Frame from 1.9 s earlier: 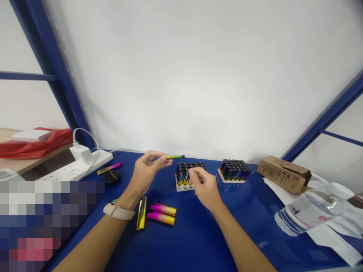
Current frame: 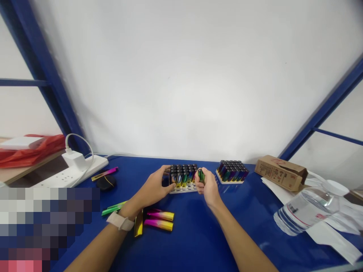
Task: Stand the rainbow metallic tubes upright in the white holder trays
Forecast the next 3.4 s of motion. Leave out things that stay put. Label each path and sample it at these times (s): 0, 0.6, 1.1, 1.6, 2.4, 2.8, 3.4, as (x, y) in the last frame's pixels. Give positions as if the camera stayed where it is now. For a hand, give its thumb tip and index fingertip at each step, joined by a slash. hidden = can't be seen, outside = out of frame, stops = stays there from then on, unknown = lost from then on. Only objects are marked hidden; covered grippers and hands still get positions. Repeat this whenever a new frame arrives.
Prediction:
green-yellow metallic tube: (201, 176) (201, 173) (190, 179) hidden hidden hidden hidden
pink-yellow metallic tube: (161, 215) (161, 215) (161, 215) (161, 215) (172, 204) (185, 185) (199, 177)
right hand: (202, 167)/(199, 180) (196, 170)/(198, 173) (191, 178)/(188, 175) (188, 181)/(187, 184) (171, 208)/(173, 207) (182, 190)/(182, 190) (200, 167)/(194, 181)

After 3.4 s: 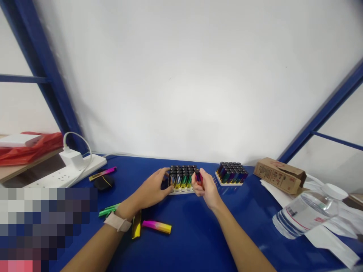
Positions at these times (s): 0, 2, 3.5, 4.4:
pink-yellow metallic tube: (199, 178) (207, 170) (196, 180) (196, 180)
pink-yellow metallic tube: (157, 226) (157, 226) (157, 226) (178, 193)
left hand: (172, 185)/(174, 170) (173, 185)/(173, 169) (171, 186)/(173, 169) (163, 184)/(173, 170)
right hand: (199, 168)/(194, 182) (201, 168)/(202, 172) (200, 176)/(200, 167) (173, 198)/(176, 200)

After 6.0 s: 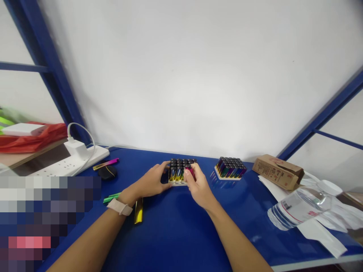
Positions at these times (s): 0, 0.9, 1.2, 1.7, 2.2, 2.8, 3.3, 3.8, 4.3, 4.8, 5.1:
gold-black metallic tube: (138, 210) (138, 210) (138, 210) (138, 210) (138, 210) (156, 205) (177, 187) (182, 180) (188, 177) (186, 174) (185, 178)
left hand: (172, 184)/(173, 163) (164, 174)/(171, 161) stops

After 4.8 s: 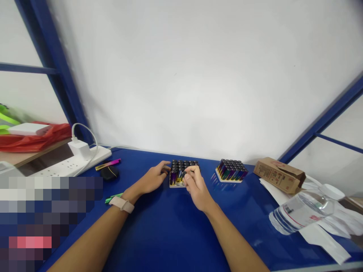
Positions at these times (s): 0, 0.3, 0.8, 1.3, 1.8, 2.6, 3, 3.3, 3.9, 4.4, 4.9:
gold-black metallic tube: (188, 175) (187, 179) (183, 179) (180, 177) stops
green-yellow metallic tube: (115, 198) (115, 198) (115, 198) (115, 198) (115, 198) (172, 198) (190, 173) (191, 175) (194, 177) (196, 176) (195, 173)
left hand: (165, 175)/(173, 164) (166, 175)/(173, 164) (165, 175)/(173, 163) (154, 164)/(159, 159) (149, 157)/(152, 153) (155, 159)/(158, 157) (167, 177)/(174, 159) (177, 186)/(178, 161) (175, 184)/(175, 165) stops
right hand: (187, 173)/(186, 174) (182, 178)/(183, 177) (180, 180)/(179, 175) (183, 178)/(181, 171) (150, 216)/(145, 197) (172, 203)/(169, 195) (185, 174)/(184, 177) unknown

